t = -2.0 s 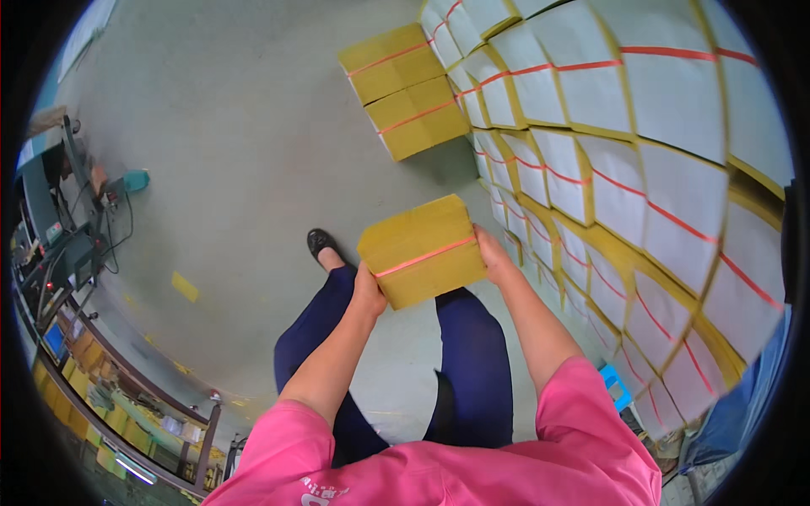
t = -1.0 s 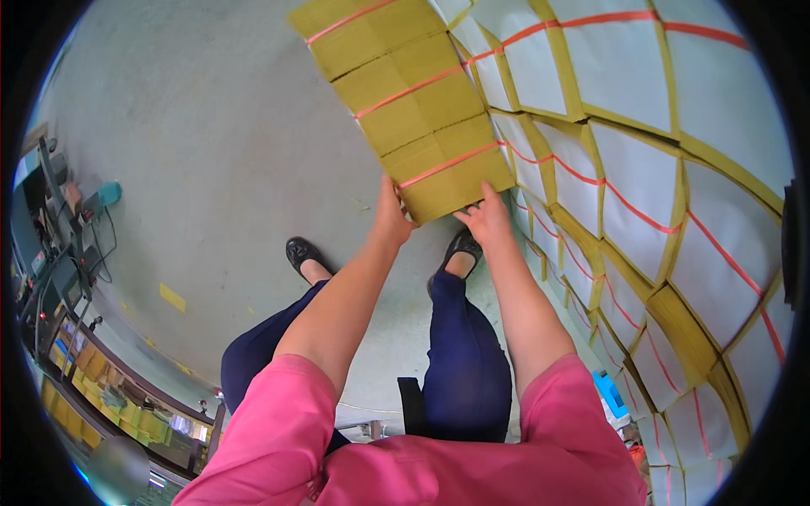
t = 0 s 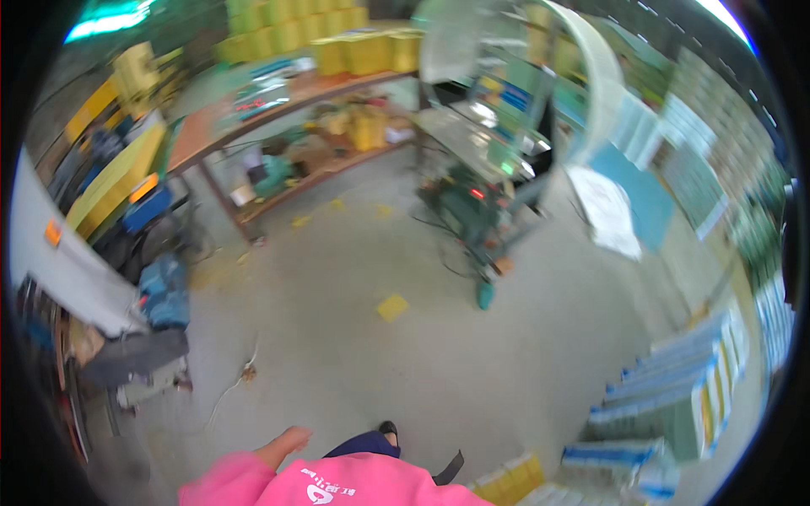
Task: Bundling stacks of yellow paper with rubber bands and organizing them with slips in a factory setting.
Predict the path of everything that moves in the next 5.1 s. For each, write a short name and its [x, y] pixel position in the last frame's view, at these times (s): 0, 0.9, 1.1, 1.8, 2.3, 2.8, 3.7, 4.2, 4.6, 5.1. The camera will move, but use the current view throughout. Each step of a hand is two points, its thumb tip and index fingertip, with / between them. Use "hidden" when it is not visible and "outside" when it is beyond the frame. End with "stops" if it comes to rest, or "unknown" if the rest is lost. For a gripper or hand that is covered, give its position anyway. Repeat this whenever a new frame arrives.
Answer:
left hand: [311, 432]/[310, 439] [291, 298]/[296, 306] [276, 260]/[282, 267] [273, 82]/[273, 86] [271, 88]/[270, 92] [272, 85]/[272, 89] [271, 81]/[271, 88] [271, 80]/[271, 87] [271, 83]/[271, 88] [270, 87]/[271, 89]
right hand: [452, 476]/[453, 473] [443, 286]/[443, 290] [415, 247]/[415, 253] [314, 112]/[311, 115] [285, 90]/[283, 90] [282, 82]/[279, 83] [273, 83]/[272, 87] stops

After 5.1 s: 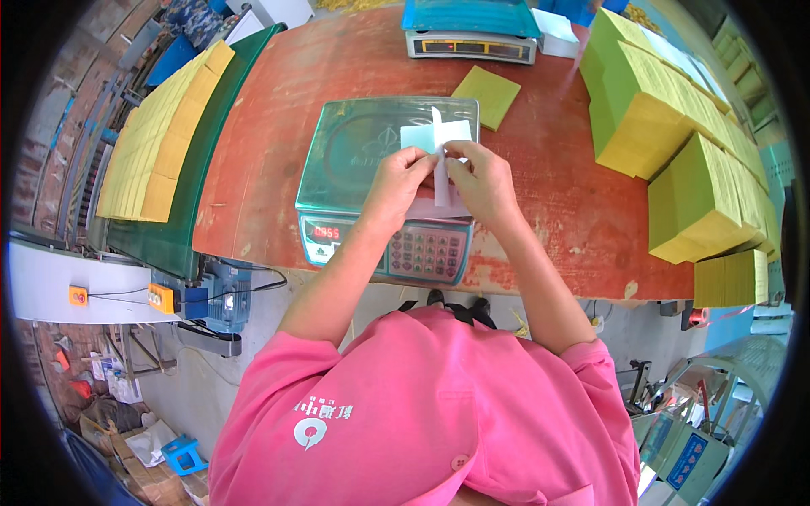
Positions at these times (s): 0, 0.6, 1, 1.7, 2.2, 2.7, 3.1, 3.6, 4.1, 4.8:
yellow paper stack: [699, 205] [699, 205] [699, 205] [699, 205] [699, 205] [699, 205] [699, 205] [699, 205] [699, 205] [683, 211]
white paper slip: [438, 154] [436, 148] [436, 148] [435, 156] [368, 151] [639, 167] [715, 174] [704, 169] [704, 171] [692, 175]
white paper slip: [443, 158] [442, 157] [442, 156] [455, 156] [466, 155] [606, 256] [600, 262] [602, 272] [603, 275] [668, 307]
left hand: [435, 156]/[439, 166] [437, 150]/[439, 165] [436, 150]/[439, 165] [433, 155]/[438, 164] [327, 181]/[350, 148] [611, 143]/[608, 149] [700, 157]/[697, 159] [692, 155]/[689, 160] [692, 154]/[687, 159] [711, 164]/[706, 152]
right hand: [456, 162]/[454, 146] [449, 158]/[446, 150] [446, 159]/[445, 157] [469, 161]/[462, 139] [484, 168]/[487, 155] [624, 263]/[627, 259] [617, 262]/[620, 260] [616, 267]/[618, 266] [616, 267]/[619, 269] [677, 293]/[677, 290]

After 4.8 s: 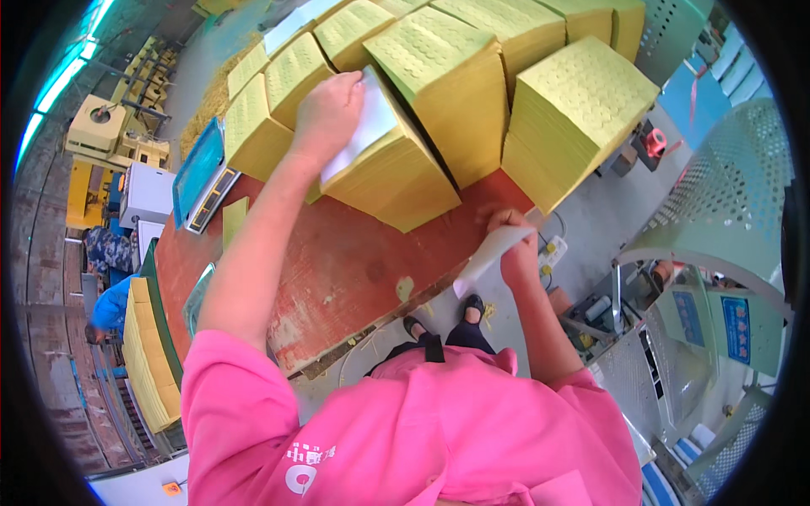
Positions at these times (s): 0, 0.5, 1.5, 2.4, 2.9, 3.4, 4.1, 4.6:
yellow paper stack: [390, 164] [410, 278] [582, 418] [603, 415] [609, 425] [611, 427] [610, 427] [645, 414]
white paper slip: [361, 124] [368, 291] [559, 404] [583, 406] hidden hidden hidden hidden
white paper slip: [489, 257] [480, 318] [586, 481] [629, 439] [639, 449] [637, 458] [626, 462] [662, 453]
left hand: [361, 87]/[358, 77] [382, 252]/[402, 219] [562, 404]/[585, 384] [603, 390]/[607, 390] [611, 404]/[611, 396] [609, 399]/[609, 393] [613, 405]/[609, 395] [614, 426]/[630, 402]
right hand: [493, 230]/[488, 229] [455, 296]/[453, 302] [600, 470]/[601, 471] [628, 443]/[634, 431] [638, 452]/[640, 442] [640, 461]/[637, 453] [634, 460]/[632, 451] [648, 461]/[657, 451]

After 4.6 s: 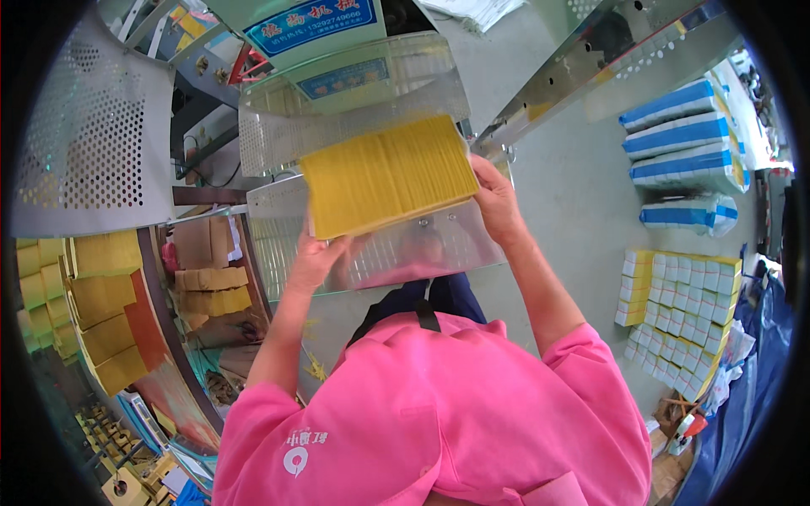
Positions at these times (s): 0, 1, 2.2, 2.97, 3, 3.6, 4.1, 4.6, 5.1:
yellow paper stack: [389, 176] [406, 167] [398, 219] [398, 221] [398, 222] [389, 143] [390, 143] [391, 139] [397, 136]
left hand: [347, 240]/[335, 206] [370, 225]/[363, 207] [305, 214]/[329, 219] [318, 228]/[340, 212] [320, 228]/[342, 214] [322, 147]/[329, 131] [331, 153]/[331, 133] [336, 148]/[338, 137] [343, 141]/[351, 134]
right hand: [463, 182]/[455, 162] [479, 200]/[487, 166] [482, 188]/[468, 191] [474, 190]/[461, 176] [474, 190]/[460, 177] [461, 120]/[448, 114] [457, 121]/[442, 120] [450, 122]/[443, 114] [451, 125]/[437, 121]

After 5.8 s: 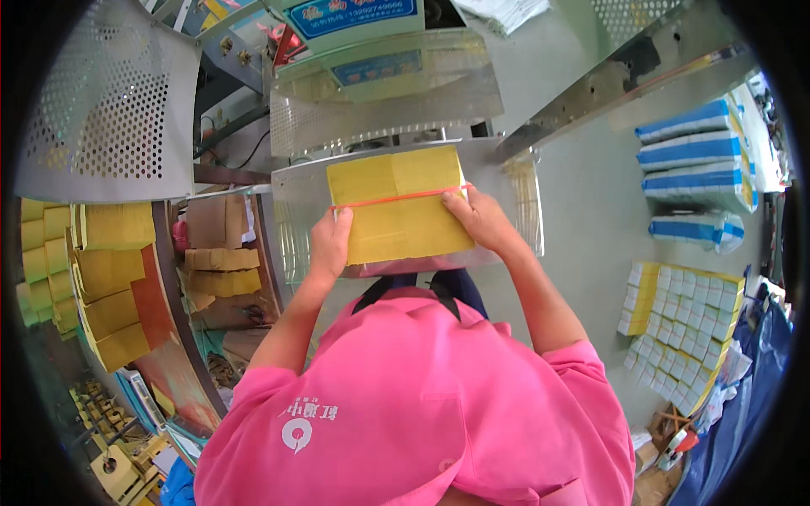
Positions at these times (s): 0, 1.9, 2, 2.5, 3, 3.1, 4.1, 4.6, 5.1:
yellow paper stack: [400, 205] [404, 218] [397, 219] [468, 269] [622, 380] [633, 381] [645, 366] [627, 349] [632, 346]
white paper slip: hidden [455, 178] [440, 176] [488, 242] [615, 370] [625, 375] hidden hidden hidden
left hand: [345, 208]/[350, 206] [329, 234]/[328, 224] [317, 232]/[320, 225] [387, 231]/[400, 226] [614, 320]/[612, 324] [630, 324]/[626, 329] [624, 348]/[625, 353] [608, 340]/[608, 341] [609, 341]/[603, 340]
right hand: [447, 193]/[452, 188] [465, 188]/[464, 178] [452, 176]/[447, 173] [499, 253]/[493, 244] [622, 380]/[621, 370] [632, 386]/[631, 377] [647, 364]/[641, 361] [633, 344]/[625, 345] [625, 357]/[618, 359]

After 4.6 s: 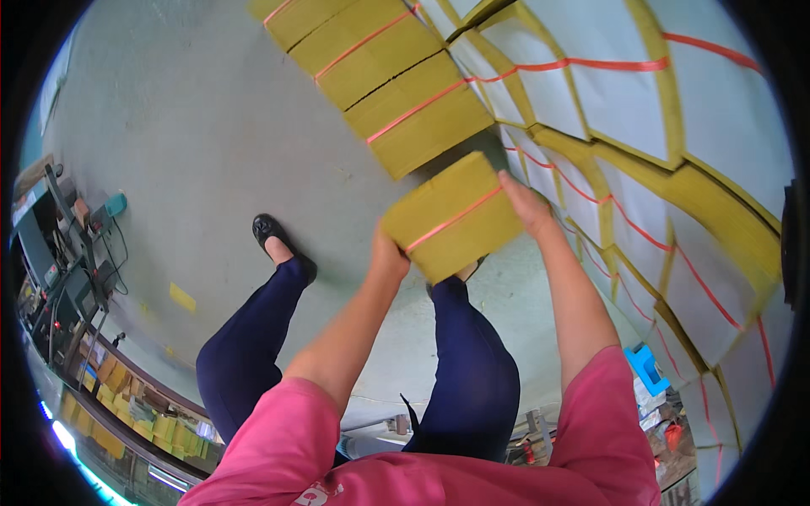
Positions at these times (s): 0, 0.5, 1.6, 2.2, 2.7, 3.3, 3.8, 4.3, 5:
yellow paper stack: [453, 216] [475, 196] [475, 196] hidden hidden hidden hidden hidden hidden
left hand: [384, 214]/[404, 207] [406, 206]/[411, 202] [284, 416]/[291, 416] [225, 419]/[228, 414] [194, 424]/[199, 413] [151, 471]/[152, 468] [161, 470]/[164, 470] stops
right hand: [500, 176]/[490, 182] [511, 214]/[510, 216] [355, 360]/[357, 344] [125, 267]/[128, 259] [101, 251]/[103, 246] [125, 377]/[128, 373] [140, 453]/[144, 453] [152, 467]/[155, 467] [158, 472]/[159, 472]

